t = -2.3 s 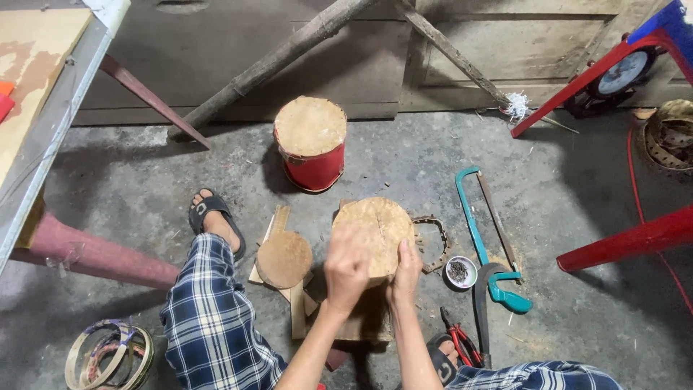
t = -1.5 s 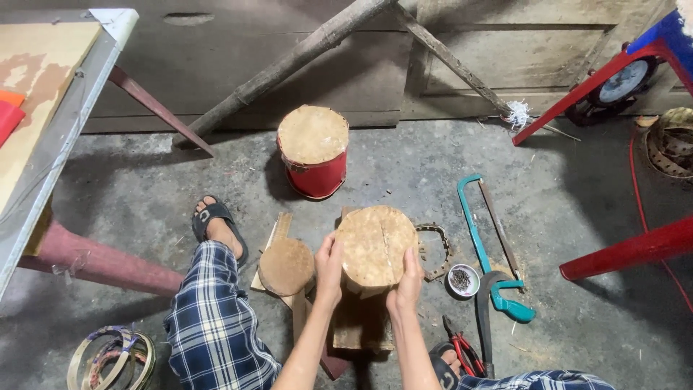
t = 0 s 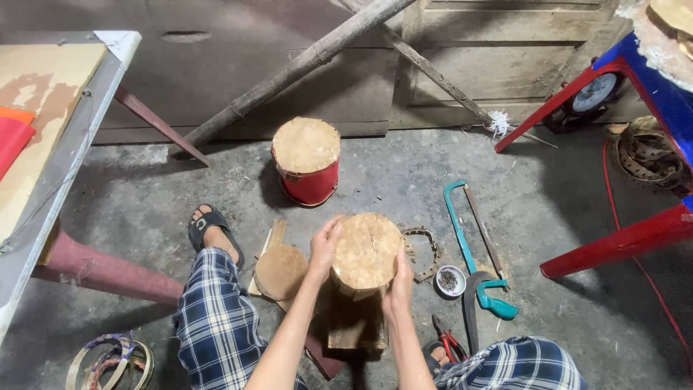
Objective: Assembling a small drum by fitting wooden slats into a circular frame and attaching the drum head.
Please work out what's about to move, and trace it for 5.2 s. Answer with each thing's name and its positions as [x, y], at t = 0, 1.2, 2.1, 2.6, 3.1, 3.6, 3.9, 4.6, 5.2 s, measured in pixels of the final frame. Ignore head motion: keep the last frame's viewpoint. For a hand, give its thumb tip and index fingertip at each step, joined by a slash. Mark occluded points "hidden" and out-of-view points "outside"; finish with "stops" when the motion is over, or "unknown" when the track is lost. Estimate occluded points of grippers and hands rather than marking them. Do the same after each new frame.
left hand: [340, 226]/[341, 216] [394, 278]/[397, 254] [391, 275]/[387, 245] [388, 271]/[390, 246] [382, 269]/[385, 244] [390, 256]/[384, 221] [391, 256]/[383, 224] [391, 256]/[383, 234] [391, 252]/[383, 234]
right hand: [401, 242]/[395, 243] [405, 253]/[412, 243] [397, 254]/[393, 249] [397, 257]/[390, 249] [396, 259]/[390, 248] [395, 258]/[393, 246] [398, 260]/[396, 248] [398, 259]/[395, 247] [382, 265]/[396, 248]

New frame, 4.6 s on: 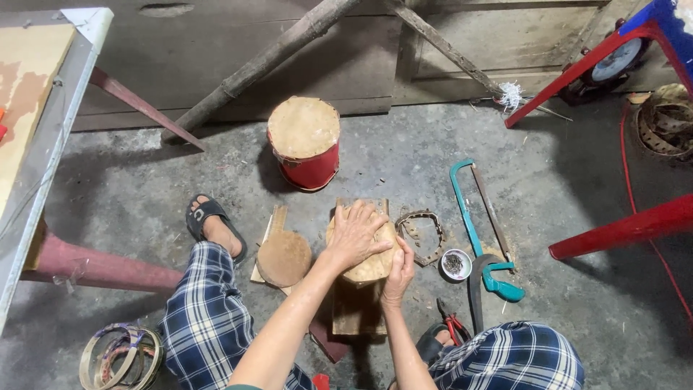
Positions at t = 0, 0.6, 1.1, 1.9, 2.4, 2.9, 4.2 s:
left hand: [392, 245]/[383, 222] [391, 241]/[383, 221] [357, 208]/[362, 187] [338, 213]/[338, 206] [338, 208]/[341, 204] [338, 213]/[341, 206] [333, 210]/[335, 210]
right hand: [398, 248]/[396, 235] [381, 254]/[397, 237] stops

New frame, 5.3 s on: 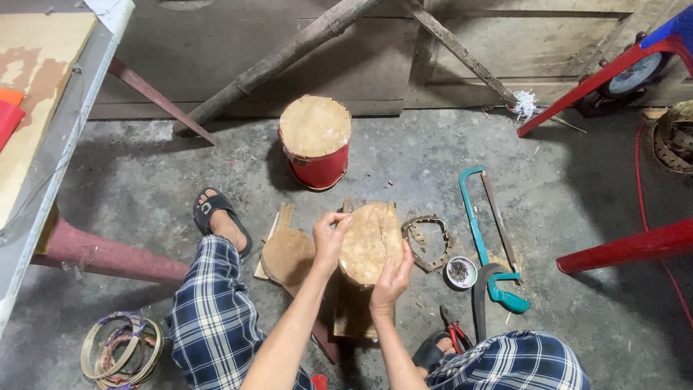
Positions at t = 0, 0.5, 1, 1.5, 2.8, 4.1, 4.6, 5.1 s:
left hand: [354, 219]/[350, 213] [350, 220]/[353, 216] [347, 226]/[345, 220] [346, 227]/[345, 223] [353, 219]/[356, 211] [368, 221]/[378, 212] [383, 223]/[396, 210] [387, 228]/[382, 224]

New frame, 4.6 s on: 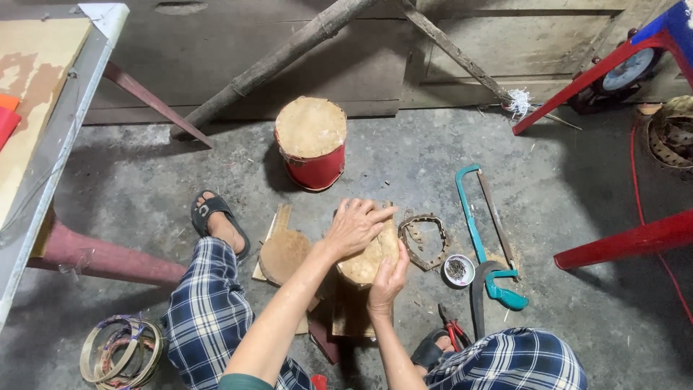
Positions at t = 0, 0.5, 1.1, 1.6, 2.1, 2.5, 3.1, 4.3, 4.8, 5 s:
left hand: [380, 223]/[393, 210] [384, 228]/[379, 224] [384, 225]/[382, 221] [386, 226]/[385, 220] [387, 226]/[383, 222] [374, 203]/[387, 188] [312, 233]/[315, 222] [300, 250]/[304, 241] [307, 252]/[302, 237] [309, 251]/[310, 236]
right hand: [386, 258]/[397, 241] [385, 257]/[397, 240] [392, 262]/[401, 244] [395, 261]/[399, 244] [393, 251]/[400, 233] [392, 250]/[398, 232] [421, 250]/[435, 235] [400, 243]/[411, 234] [393, 250]/[413, 234] [392, 249]/[414, 231]

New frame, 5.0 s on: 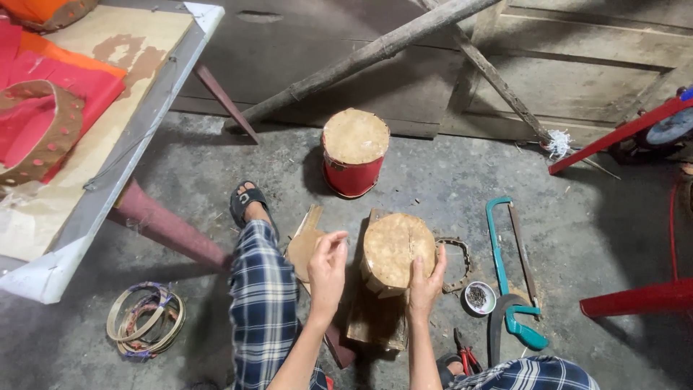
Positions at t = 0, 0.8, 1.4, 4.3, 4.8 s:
left hand: [343, 248]/[346, 235] [338, 252]/[344, 241] [332, 251]/[337, 239] [234, 371]/[202, 362] [336, 260]/[309, 224]
right hand: [418, 261]/[441, 247] [417, 259]/[438, 247] [419, 261]/[439, 248] [441, 267]/[452, 258] [434, 264]/[452, 254]

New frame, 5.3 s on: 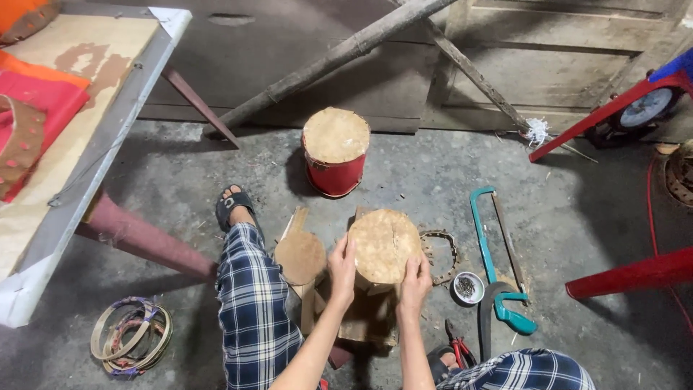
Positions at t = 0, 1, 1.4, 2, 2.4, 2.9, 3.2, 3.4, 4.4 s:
light wooden slat: [306, 305] [306, 305] [306, 305] [306, 305] [306, 305] [306, 305] [306, 305] [307, 297] [291, 272]
left hand: [354, 243]/[352, 233] [353, 241]/[350, 232] [354, 243]/[351, 232] [392, 240]/[384, 213] [384, 218]/[387, 210] [378, 211]/[381, 201] [269, 231]/[271, 229] [310, 288]/[298, 291] [330, 286]/[320, 265]
right hand: [412, 260]/[417, 249] [395, 257]/[424, 242] [398, 258]/[418, 244] [395, 259]/[416, 246] [396, 258]/[417, 245] [403, 255]/[418, 242] [459, 267]/[469, 267] [447, 267]/[455, 265] [444, 271]/[449, 264]

